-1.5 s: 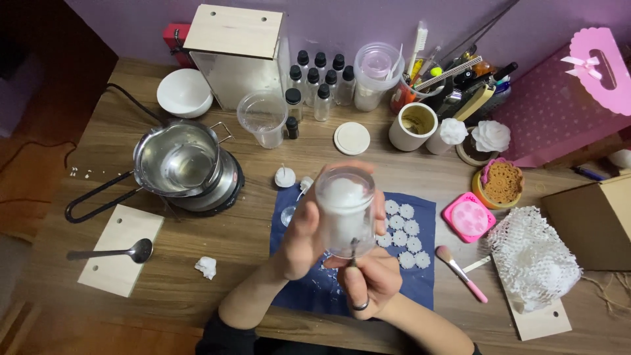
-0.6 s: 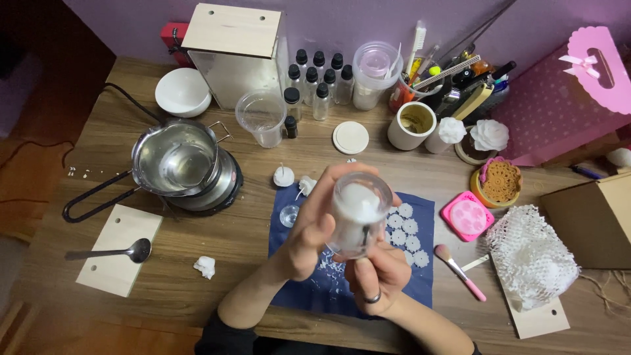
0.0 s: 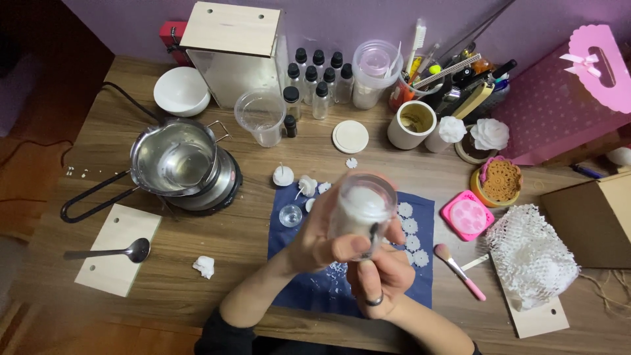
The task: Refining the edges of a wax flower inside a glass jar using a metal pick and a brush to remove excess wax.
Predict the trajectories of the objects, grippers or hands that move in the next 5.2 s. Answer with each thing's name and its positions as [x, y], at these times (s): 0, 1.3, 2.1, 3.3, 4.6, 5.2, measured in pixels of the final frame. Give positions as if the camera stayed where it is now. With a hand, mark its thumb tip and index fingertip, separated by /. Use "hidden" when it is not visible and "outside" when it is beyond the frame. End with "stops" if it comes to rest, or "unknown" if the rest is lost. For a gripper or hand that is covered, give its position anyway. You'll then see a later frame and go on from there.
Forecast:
clear glass jar: [362, 214] [360, 200] [371, 197] [367, 180] [381, 190] [349, 177]
thin metal pick: [372, 245] [370, 236] [363, 231] [368, 209] [379, 223] [359, 216]
white wax cylinder: [360, 210] [358, 197] [370, 193] [365, 176] [382, 187] [347, 171]
left hand: [368, 243]/[392, 198] [359, 220]/[377, 159] [356, 208]/[383, 153] [363, 194]/[366, 136] [350, 199]/[389, 183] [335, 193]/[360, 150]
right hand: [365, 261]/[357, 282] [366, 255]/[341, 257] [362, 242]/[338, 241] [364, 223]/[343, 227] [379, 239]/[351, 242] [359, 233]/[339, 235]

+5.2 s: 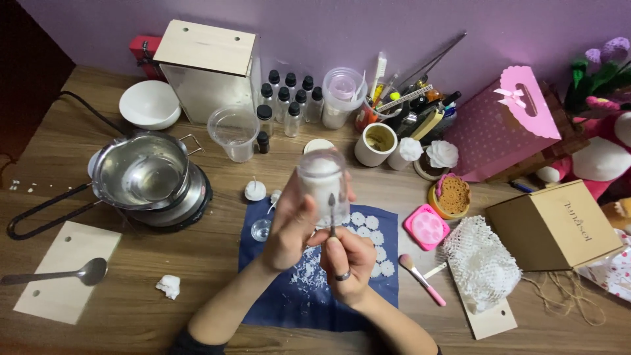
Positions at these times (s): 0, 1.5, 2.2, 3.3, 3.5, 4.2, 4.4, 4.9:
clear glass jar: [323, 187] [324, 176] [322, 183] [325, 196] [321, 188] [260, 165] [307, 208] [345, 219]
thin metal pick: [332, 226] [342, 211] [334, 219] [321, 234] [327, 228] [326, 239] [326, 242] [344, 186]
white wax cylinder: [321, 182] [321, 174] [321, 180] [325, 190] [322, 184] [260, 163] [309, 207] [345, 219]
left hand: [311, 201]/[333, 163] [318, 190]/[329, 151] [317, 198]/[321, 154] [321, 221]/[335, 159] [303, 203]/[325, 161] [218, 168]/[275, 142] [323, 247]/[315, 177] [366, 247]/[345, 193]
right hand: [332, 241]/[313, 244] [340, 223]/[324, 223] [330, 231]/[321, 236] [322, 240]/[317, 250] [325, 235]/[313, 240] [356, 226]/[339, 226] [344, 194]/[320, 193] [347, 205]/[330, 204]

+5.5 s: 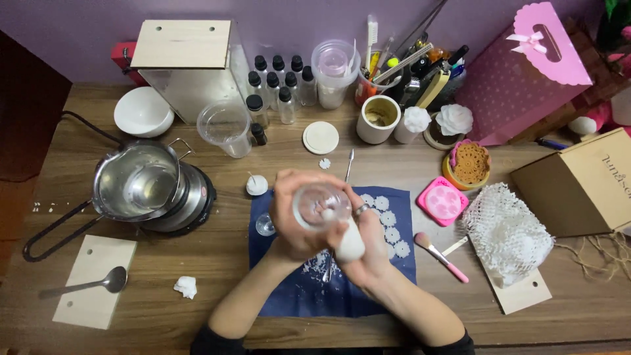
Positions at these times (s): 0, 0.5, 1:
clear glass jar: [320, 208] [308, 155] [344, 175]
thin metal pick: [348, 173] [393, 181] [426, 145]
white wax cylinder: [347, 240] [387, 211] [406, 200]
left hand: [356, 230]/[321, 180] [334, 168]/[316, 136] [352, 185]/[349, 160]
right hand: [348, 187]/[332, 191] [412, 159]/[396, 161] [423, 151]/[414, 150]

